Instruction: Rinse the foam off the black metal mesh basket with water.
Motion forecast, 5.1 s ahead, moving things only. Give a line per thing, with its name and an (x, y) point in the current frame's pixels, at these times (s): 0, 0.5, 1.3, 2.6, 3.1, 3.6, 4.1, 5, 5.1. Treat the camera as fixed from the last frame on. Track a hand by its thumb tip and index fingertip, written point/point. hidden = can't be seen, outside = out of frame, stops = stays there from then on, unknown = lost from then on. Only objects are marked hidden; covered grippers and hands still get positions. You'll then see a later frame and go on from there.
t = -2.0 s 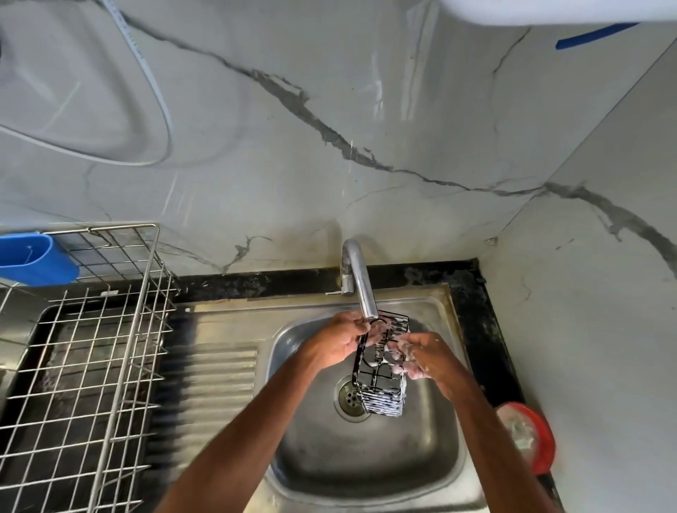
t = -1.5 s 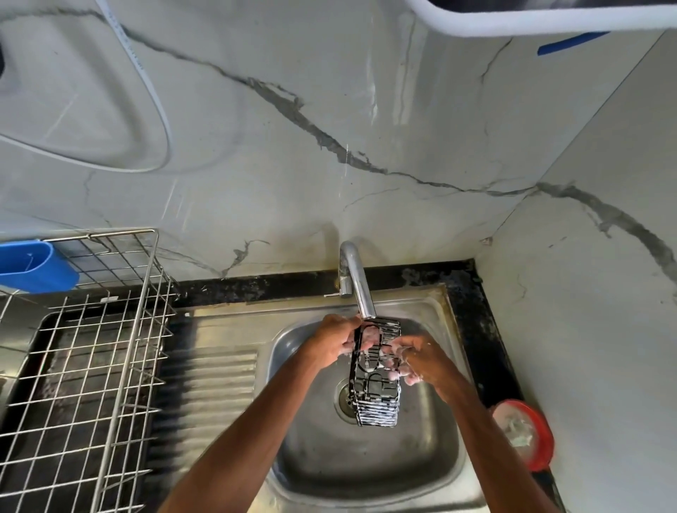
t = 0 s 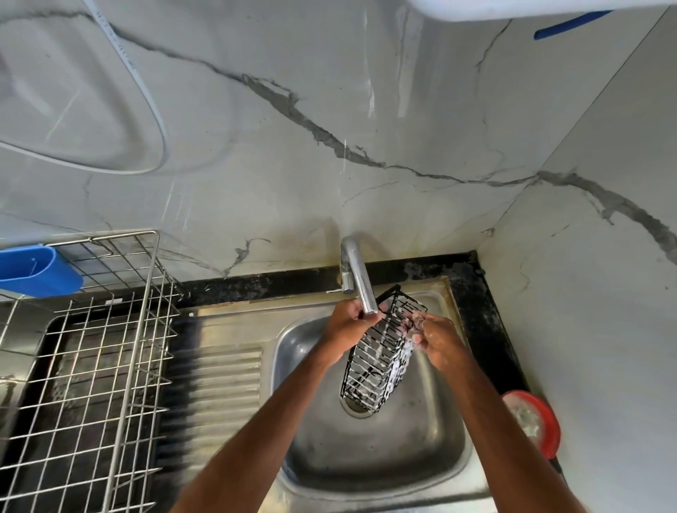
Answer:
black metal wire basket: (381, 352) (386, 353) (388, 355) (388, 348) (363, 353) (341, 356) (344, 358) (340, 353) (338, 349)
left hand: (386, 314)/(371, 317) (379, 309)/(384, 311) (376, 309)/(373, 310) (372, 326)/(384, 323) (360, 342)/(366, 328) (345, 348)/(348, 335) (345, 347)/(349, 335) (341, 338)/(349, 331) (337, 339)/(344, 330)
right hand: (414, 327)/(406, 321) (412, 324)/(407, 320) (410, 323)/(406, 320) (408, 319)/(402, 315) (387, 320)/(373, 312) (343, 307)/(358, 312) (344, 311)/(348, 303) (327, 326)/(341, 291) (326, 344)/(337, 303)

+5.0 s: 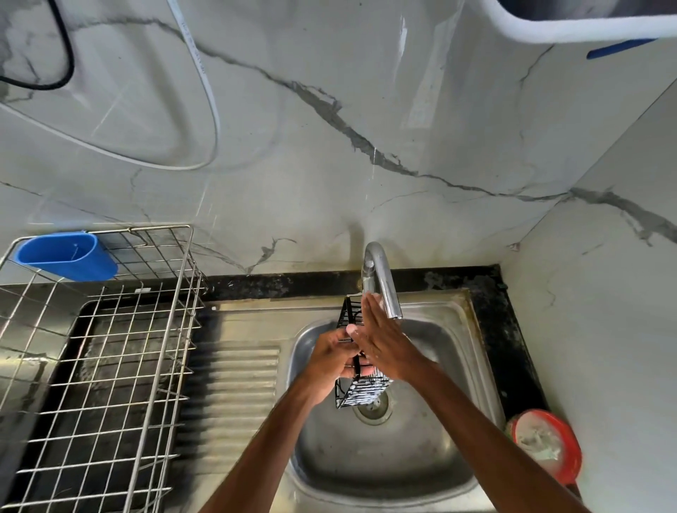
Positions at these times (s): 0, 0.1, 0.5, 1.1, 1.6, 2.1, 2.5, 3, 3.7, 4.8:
black metal wire basket: (361, 356) (359, 353) (361, 358) (362, 357) (359, 363) (365, 364) (354, 356) (371, 357) (373, 356) (416, 349)
left hand: (362, 342)/(371, 336) (359, 343)/(366, 334) (355, 343)/(362, 341) (359, 341)/(362, 330) (354, 348)/(360, 334) (355, 346)/(363, 337) (350, 340)/(356, 328) (365, 339)/(371, 328) (376, 317)/(374, 317) (404, 327)/(400, 307)
right hand: (351, 329)/(364, 295) (349, 346)/(360, 307) (338, 331)/(350, 295) (353, 346)/(368, 306) (350, 355)/(367, 318) (341, 330)/(354, 297) (356, 333)/(362, 301) (386, 312)/(392, 311) (391, 330)/(389, 337) (413, 343)/(406, 341)

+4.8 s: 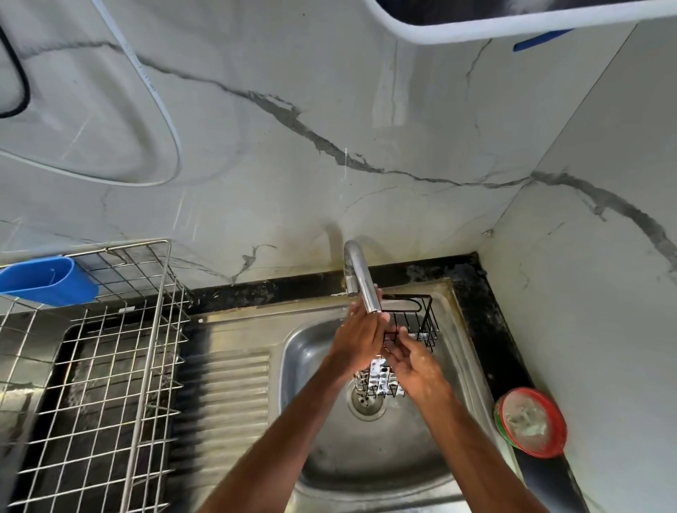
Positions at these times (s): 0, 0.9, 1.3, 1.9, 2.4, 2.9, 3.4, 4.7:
black metal wire basket: (400, 341) (385, 356) (374, 381) (379, 365) (389, 359) (366, 347) (352, 344) (349, 345)
left hand: (387, 320)/(382, 301) (398, 318)/(382, 305) (375, 307)/(374, 320) (371, 304)/(381, 309) (384, 304)/(387, 313) (356, 319)/(369, 323) (348, 337)/(356, 333) (337, 322)/(345, 323)
right hand: (397, 335)/(390, 334) (389, 347)/(375, 343) (392, 340)/(383, 345) (403, 325)/(392, 324) (408, 318)/(401, 322) (382, 308)/(379, 320) (384, 316)/(379, 321) (357, 325)/(369, 343)

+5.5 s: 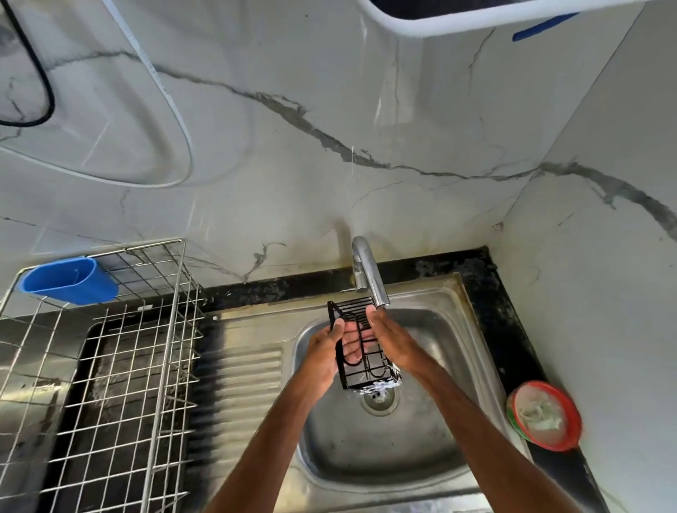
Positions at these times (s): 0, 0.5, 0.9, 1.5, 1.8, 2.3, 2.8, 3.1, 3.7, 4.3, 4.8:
black metal wire basket: (363, 346) (356, 345) (352, 345) (362, 332) (361, 333) (357, 326) (358, 324) (361, 322) (363, 325) (362, 326) (356, 322)
left hand: (342, 323)/(359, 331) (329, 309)/(342, 331) (322, 312)/(334, 332) (341, 293)/(352, 315) (340, 293)/(355, 314) (335, 289)/(351, 307) (332, 285)/(350, 302) (329, 284)/(347, 296) (331, 287)/(349, 295) (326, 279)/(340, 283) (319, 281)/(336, 284)
right hand: (364, 308)/(363, 306) (361, 313)/(366, 298) (373, 342)/(373, 328) (370, 319)/(382, 294) (377, 367)/(391, 327) (362, 319)/(353, 311) (371, 380)/(393, 331) (372, 347)/(392, 308) (375, 329)/(384, 300) (402, 339)/(386, 309) (396, 322)/(385, 298)

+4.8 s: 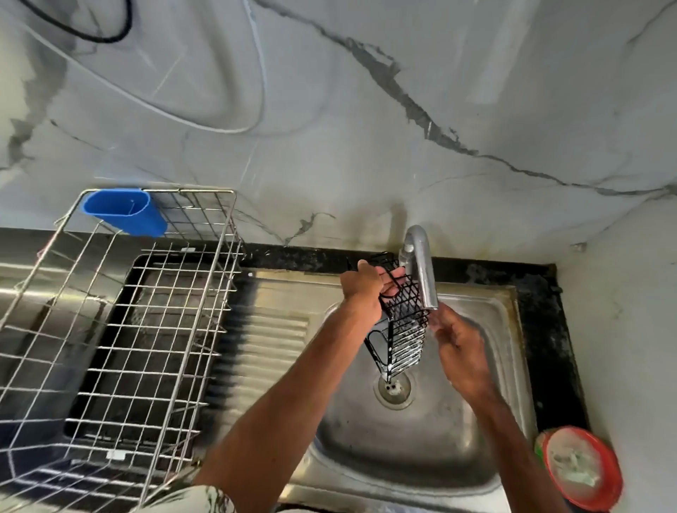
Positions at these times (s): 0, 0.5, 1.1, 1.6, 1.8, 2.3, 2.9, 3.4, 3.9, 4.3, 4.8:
black metal wire basket: (392, 317) (379, 315) (364, 318) (372, 318) (379, 317) (385, 347) (387, 329) (390, 332) (387, 327) stops
left hand: (362, 265)/(379, 272) (363, 293)/(378, 291) (356, 305)/(373, 298) (363, 307)/(378, 302) (352, 303)/(365, 310) (354, 297)/(366, 318) (398, 325)/(366, 332) (388, 325)/(358, 333) (389, 320)/(347, 320) (386, 321)/(357, 327) (389, 319)/(357, 319)
right hand: (438, 328)/(431, 300) (431, 321)/(420, 310) (418, 316)/(412, 311) (422, 331)/(415, 313) (421, 312)/(408, 304) (403, 329)/(399, 315) (389, 340)/(405, 314) (446, 309)/(430, 314) (425, 311)/(415, 308) (427, 319)/(428, 301) (425, 317)/(422, 290)

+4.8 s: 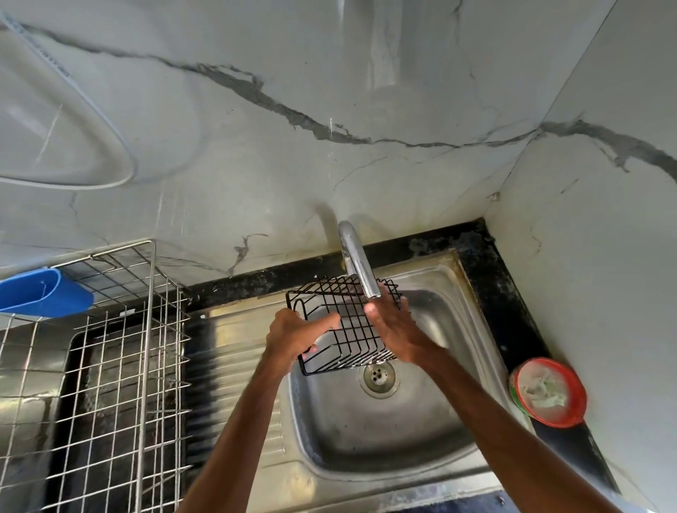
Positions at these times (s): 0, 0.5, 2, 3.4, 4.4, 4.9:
black metal wire basket: (347, 324) (350, 325) (342, 338) (345, 349) (369, 340) (385, 341)
left hand: (342, 318)/(314, 328) (342, 320)/(317, 331) (330, 333)/(314, 349) (341, 345)/(308, 354) (336, 365)/(329, 302) (375, 294)/(373, 310)
right hand: (373, 306)/(368, 280) (369, 333)/(369, 300) (377, 289)/(367, 291) (369, 309)/(365, 301) (375, 332)/(381, 314) (395, 327)/(402, 311)

